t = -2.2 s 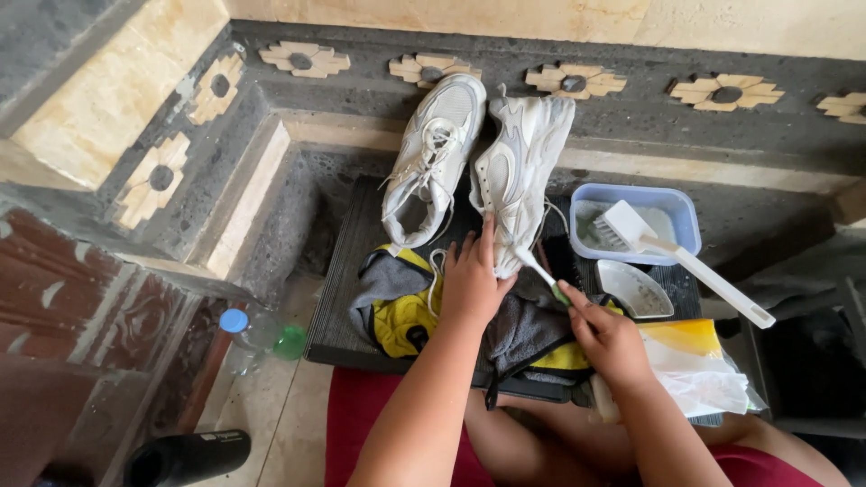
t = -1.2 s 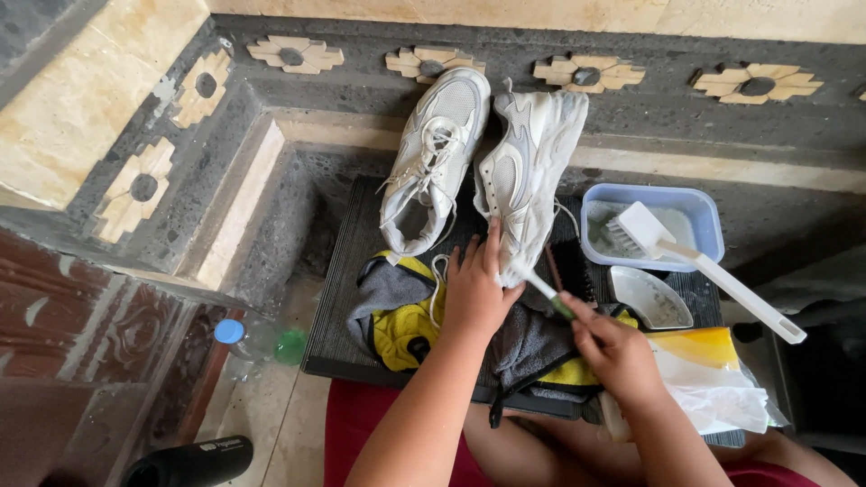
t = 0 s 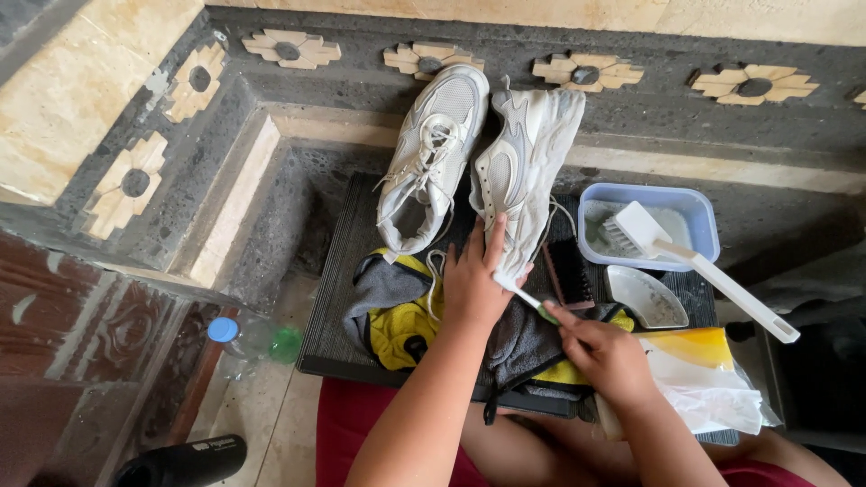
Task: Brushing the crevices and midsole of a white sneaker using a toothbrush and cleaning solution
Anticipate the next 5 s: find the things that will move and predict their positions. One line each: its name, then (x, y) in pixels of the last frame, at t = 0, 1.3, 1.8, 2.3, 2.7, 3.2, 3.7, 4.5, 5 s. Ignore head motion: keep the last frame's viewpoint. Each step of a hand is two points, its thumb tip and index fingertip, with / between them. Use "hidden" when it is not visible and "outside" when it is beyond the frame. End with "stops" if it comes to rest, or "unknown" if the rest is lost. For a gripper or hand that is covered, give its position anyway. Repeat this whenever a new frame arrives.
white and green toothbrush: (537, 304) (564, 285) (554, 290) (555, 298) (569, 255) (571, 257) (635, 262) (585, 275) (567, 287)
left hand: (527, 277)/(500, 215) (526, 275)/(504, 220) (531, 273)/(513, 220) (528, 270)/(510, 217) (529, 274)/(506, 218) (528, 276)/(505, 218) (550, 270)/(517, 220) (524, 278)/(486, 226) (532, 278)/(492, 224)
right hand: (570, 334)/(557, 308) (579, 328)/(572, 294) (576, 327)/(564, 293) (596, 322)/(583, 309) (602, 299)/(578, 265) (606, 304)/(581, 269) (653, 301)/(642, 261) (612, 322)/(599, 283) (592, 329)/(577, 296)

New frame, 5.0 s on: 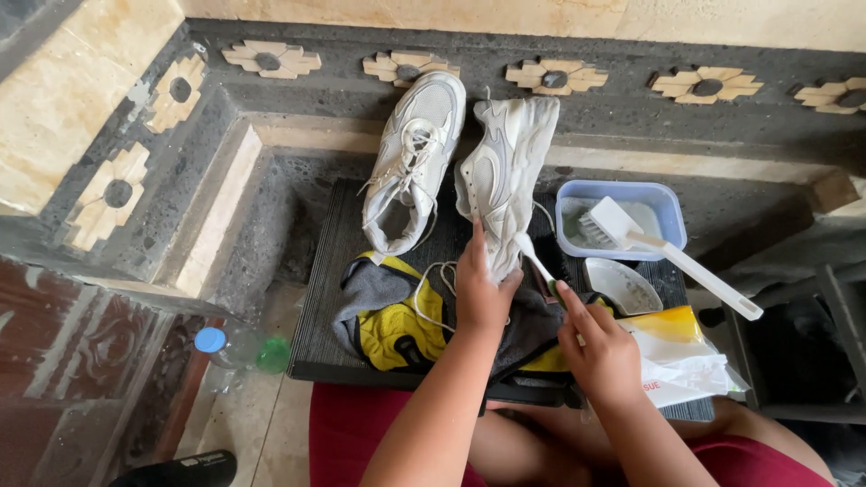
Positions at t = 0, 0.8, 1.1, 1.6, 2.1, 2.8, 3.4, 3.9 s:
white and green toothbrush: (548, 279) (531, 268) (537, 272) (527, 301) (538, 276) (547, 248) (539, 267) (598, 269)
left hand: (515, 272)/(475, 221) (519, 270)/(478, 219) (516, 270)/(479, 219) (516, 262)/(479, 217) (521, 260)/(480, 217) (524, 262)/(486, 218) (532, 261)/(498, 223) (500, 261)/(494, 223)
right hand: (574, 317)/(558, 286) (555, 317)/(546, 277) (554, 325)/(546, 287) (551, 345)/(539, 308) (563, 318)/(554, 285) (561, 300)/(558, 257) (552, 320)/(552, 278) (589, 320)/(603, 286)

